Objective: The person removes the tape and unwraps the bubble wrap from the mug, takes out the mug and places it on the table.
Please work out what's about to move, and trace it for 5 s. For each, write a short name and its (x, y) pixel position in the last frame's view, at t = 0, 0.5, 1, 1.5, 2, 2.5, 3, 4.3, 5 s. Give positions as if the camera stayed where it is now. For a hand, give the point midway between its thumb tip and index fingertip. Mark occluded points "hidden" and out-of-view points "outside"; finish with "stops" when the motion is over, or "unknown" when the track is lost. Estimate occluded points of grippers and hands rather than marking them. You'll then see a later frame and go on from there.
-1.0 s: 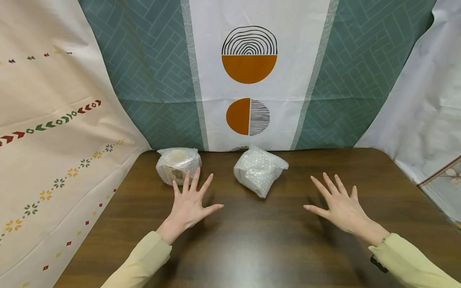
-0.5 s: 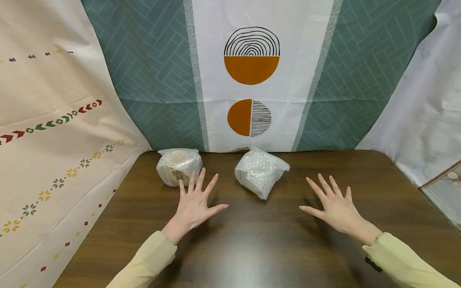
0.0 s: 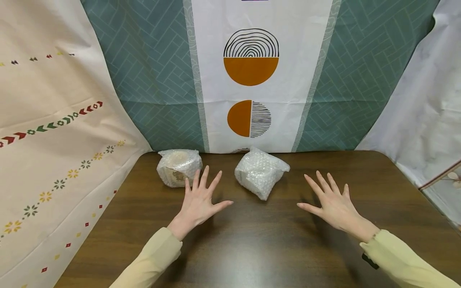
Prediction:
left hand: (223, 187) (229, 183) (233, 178) (237, 173) (242, 169) (245, 169) stops
right hand: (301, 189) (298, 185) (289, 180) (283, 175) (279, 170) (276, 169) (273, 170) stops

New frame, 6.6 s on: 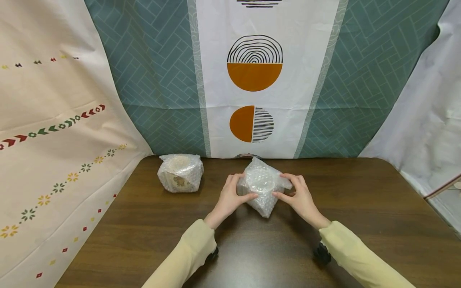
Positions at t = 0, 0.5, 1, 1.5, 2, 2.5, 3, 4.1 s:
right hand: (275, 185) (275, 187) (275, 188) (277, 187) (276, 186) (268, 184) stops

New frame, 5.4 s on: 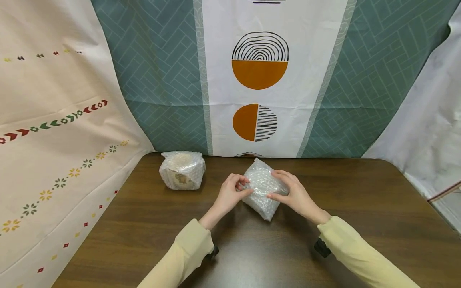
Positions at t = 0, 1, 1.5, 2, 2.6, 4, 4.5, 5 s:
left hand: (249, 188) (244, 193) (245, 194) (245, 195) (245, 196) (242, 198) (241, 196) (241, 192)

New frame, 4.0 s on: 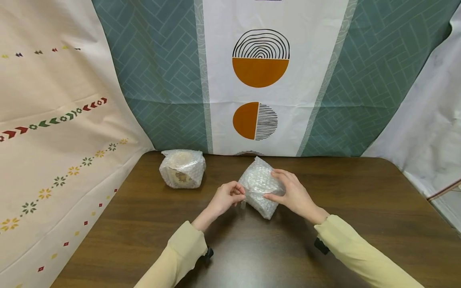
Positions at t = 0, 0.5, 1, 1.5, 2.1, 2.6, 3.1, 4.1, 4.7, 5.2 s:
left hand: (242, 196) (242, 195) (241, 191) (242, 186) (245, 185) (240, 178) (240, 182) (251, 186) (251, 182) (251, 182)

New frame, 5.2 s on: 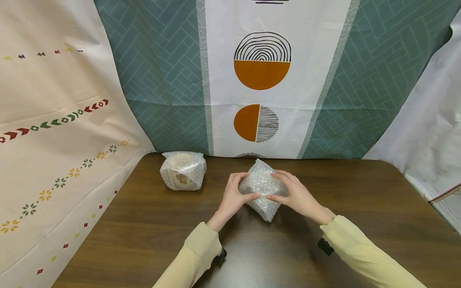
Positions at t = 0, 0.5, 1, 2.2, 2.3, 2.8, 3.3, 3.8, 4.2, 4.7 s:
right hand: (268, 187) (262, 183) (257, 183) (254, 179) (254, 179) (248, 187) (247, 182) (252, 174) (248, 179) (251, 181)

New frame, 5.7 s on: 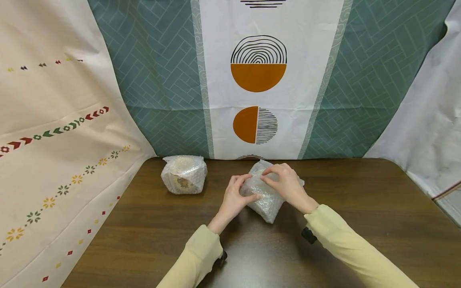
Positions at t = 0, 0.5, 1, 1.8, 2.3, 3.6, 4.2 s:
right hand: (260, 177) (270, 170) (281, 168) (306, 159) (308, 160) (304, 148) (273, 179)

